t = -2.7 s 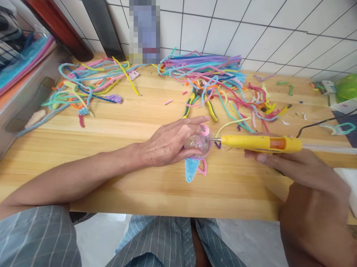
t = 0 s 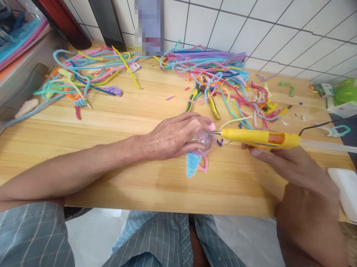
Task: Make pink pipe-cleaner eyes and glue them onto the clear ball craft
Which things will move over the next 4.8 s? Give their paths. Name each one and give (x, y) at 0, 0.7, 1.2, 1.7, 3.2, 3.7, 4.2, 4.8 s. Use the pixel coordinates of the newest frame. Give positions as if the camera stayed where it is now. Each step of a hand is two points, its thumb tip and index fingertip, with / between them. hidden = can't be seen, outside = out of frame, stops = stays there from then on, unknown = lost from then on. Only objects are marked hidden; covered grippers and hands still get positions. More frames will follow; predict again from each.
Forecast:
yellow hot glue gun: (259, 139) (259, 138) (258, 139) (259, 139) (306, 128) (353, 136) (338, 139) (344, 142)
left hand: (203, 150)/(211, 130) (204, 148)/(211, 130) (205, 150)/(213, 131) (207, 151)/(212, 132) (203, 152)/(207, 136) (199, 152)/(205, 141) (201, 154)/(210, 141) (197, 159)/(204, 151)
right hand: (250, 150)/(240, 149) (249, 150)/(241, 150) (249, 151)/(243, 150) (247, 150)/(243, 150) (288, 142)/(273, 137) (323, 134)/(322, 137) (309, 143)/(316, 147) (199, 163)/(205, 111)

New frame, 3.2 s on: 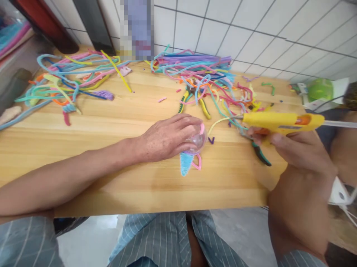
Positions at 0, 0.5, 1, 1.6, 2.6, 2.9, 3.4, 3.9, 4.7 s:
yellow hot glue gun: (282, 122) (323, 127) (310, 131) stops
left hand: (197, 150)/(199, 135) (193, 150)/(198, 140) (195, 152)/(202, 139) (191, 157)/(197, 149) (186, 161)/(193, 148) (187, 159)/(190, 152) (185, 158)/(192, 150) (183, 156)/(192, 152) (185, 156)/(189, 152)
right hand: (269, 135)/(258, 132) (302, 128)/(301, 131) (290, 136)/(296, 139) (193, 161)/(196, 111) (201, 145)/(195, 125) (199, 146)/(193, 128) (200, 148)/(189, 134) (200, 148)/(189, 134) (197, 151)/(188, 131)

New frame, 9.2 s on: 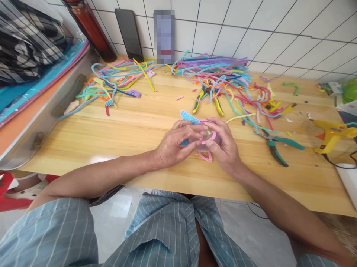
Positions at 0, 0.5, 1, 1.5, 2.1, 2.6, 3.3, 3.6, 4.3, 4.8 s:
left hand: (200, 142)/(202, 140) (200, 144)/(204, 141) (200, 145)/(203, 143) (200, 145)/(204, 142) (200, 144)/(203, 141) (200, 144)/(203, 141) (200, 143)/(202, 141) (200, 143)/(202, 141) (199, 143)/(210, 134) (190, 131)/(188, 122)
right hand: (205, 141)/(201, 123) (211, 138)/(202, 123) (212, 138)/(203, 122) (212, 137)/(203, 122) (210, 139)/(202, 121) (203, 142)/(202, 121) (202, 142)/(203, 122) (203, 143)/(203, 122) (207, 141)/(205, 120) (213, 136)/(211, 117)

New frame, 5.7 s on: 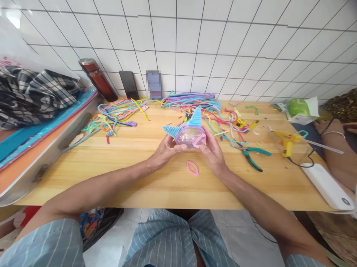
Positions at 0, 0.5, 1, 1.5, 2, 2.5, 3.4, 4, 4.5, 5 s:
pink pipe-cleaner eye loop: (192, 168) (192, 168) (192, 168) (192, 168) (192, 168) (192, 168) (192, 168) (192, 168) (199, 145) (192, 146)
left hand: (187, 146)/(188, 129) (189, 139)/(191, 127) (189, 141)/(190, 130) (187, 140)/(189, 131) (186, 139)/(189, 132) (190, 144)/(191, 132) (192, 144)/(188, 130) (193, 144)/(190, 134) (193, 146)/(189, 131) (196, 150)/(190, 131)
right hand: (200, 144)/(200, 124) (202, 132)/(199, 122) (204, 138)/(201, 128) (201, 139)/(199, 128) (199, 141)/(199, 130) (198, 140)/(199, 129) (206, 137)/(207, 138) (197, 172)/(196, 174) (200, 151)/(203, 147) (197, 144)/(198, 143)

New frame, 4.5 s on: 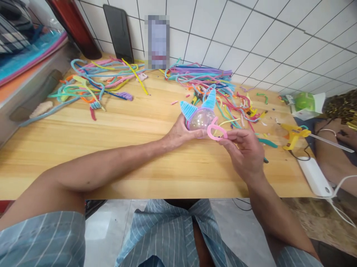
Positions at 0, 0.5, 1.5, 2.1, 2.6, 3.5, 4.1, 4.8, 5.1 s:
pink pipe-cleaner eye loop: (218, 133) (208, 133) (209, 152) (210, 155) (213, 158) (215, 127) (210, 132) (216, 146) (216, 146)
left hand: (212, 133)/(201, 114) (214, 138)/(204, 114) (207, 132)/(198, 113) (207, 129)/(194, 108) (208, 130)/(198, 112) (216, 143)/(204, 117) (212, 134)/(199, 111) (207, 130)/(197, 114) (207, 129)/(198, 115)
right hand: (218, 139)/(222, 135) (216, 131)/(217, 129) (217, 155)/(210, 149) (209, 150)/(202, 147) (212, 152)/(206, 152) (223, 122)/(223, 130) (213, 131)/(219, 129) (218, 132)/(213, 128) (217, 119)/(213, 115)

